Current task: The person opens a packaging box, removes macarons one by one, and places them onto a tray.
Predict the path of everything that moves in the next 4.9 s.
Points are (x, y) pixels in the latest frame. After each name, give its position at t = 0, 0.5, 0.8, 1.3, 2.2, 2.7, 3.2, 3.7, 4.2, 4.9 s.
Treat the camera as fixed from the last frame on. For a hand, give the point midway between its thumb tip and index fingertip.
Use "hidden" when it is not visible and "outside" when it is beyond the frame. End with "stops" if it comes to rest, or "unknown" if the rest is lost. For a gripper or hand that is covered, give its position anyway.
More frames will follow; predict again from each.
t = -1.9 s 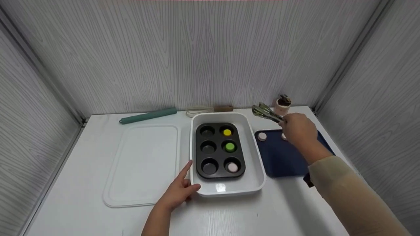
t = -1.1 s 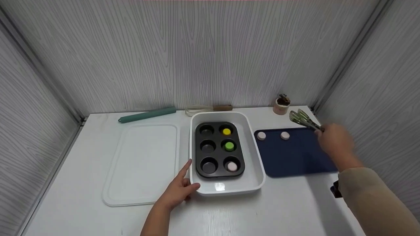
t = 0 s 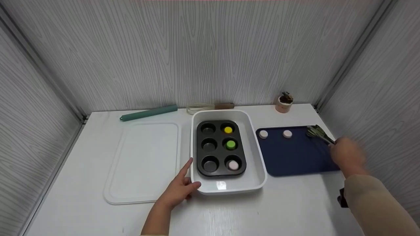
metal tongs: (325, 137) (325, 137) (324, 134) (315, 130) (273, 143) (258, 156) (254, 165) (252, 165) (250, 165) (261, 156)
pale pink macaron: (234, 165) (234, 165) (234, 165) (234, 165) (234, 165) (234, 165) (234, 165) (234, 165) (233, 164) (242, 151)
right hand: (330, 144) (328, 145) (327, 142) (318, 135) (280, 146) (266, 159) (261, 165) (259, 168) (257, 168) (268, 161)

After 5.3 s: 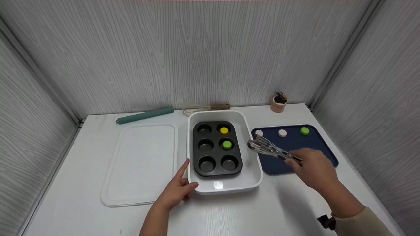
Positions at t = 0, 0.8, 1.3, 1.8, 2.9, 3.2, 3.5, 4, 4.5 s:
metal tongs: (276, 151) (294, 162) (291, 168) (290, 170) (265, 143) (249, 143) (242, 147) stops
pale pink macaron: (256, 144) (275, 153) (272, 162) stops
right hand: (283, 156) (302, 165) (298, 173) (297, 174) (272, 146) (255, 147) (248, 149) (245, 152) (246, 152)

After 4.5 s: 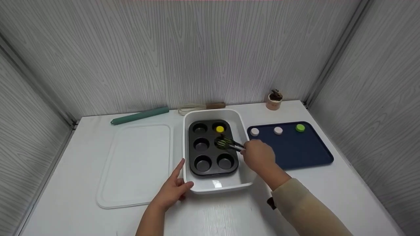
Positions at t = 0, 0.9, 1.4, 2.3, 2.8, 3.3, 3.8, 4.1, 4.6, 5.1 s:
metal tongs: (236, 146) (265, 138) (291, 141) (310, 166) (310, 167) (306, 149) (268, 124) (250, 121) (231, 128) (230, 130)
green macaron: (223, 142) (248, 132) (275, 133) (294, 157) stops
right hand: (241, 150) (271, 143) (297, 147) (317, 171) (317, 172) (312, 154) (275, 128) (256, 126) (239, 132) (234, 133)

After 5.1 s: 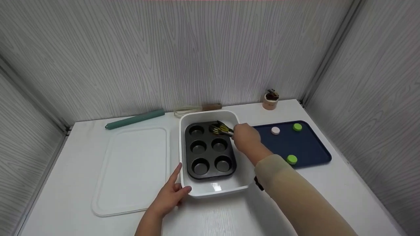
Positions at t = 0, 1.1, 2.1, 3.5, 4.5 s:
metal tongs: (227, 132) (228, 127) (310, 128) (335, 160) (327, 171)
yellow macaron: (217, 130) (217, 125) (294, 118) (316, 155) (316, 155)
right hand: (232, 135) (235, 131) (317, 134) (341, 165) (330, 174)

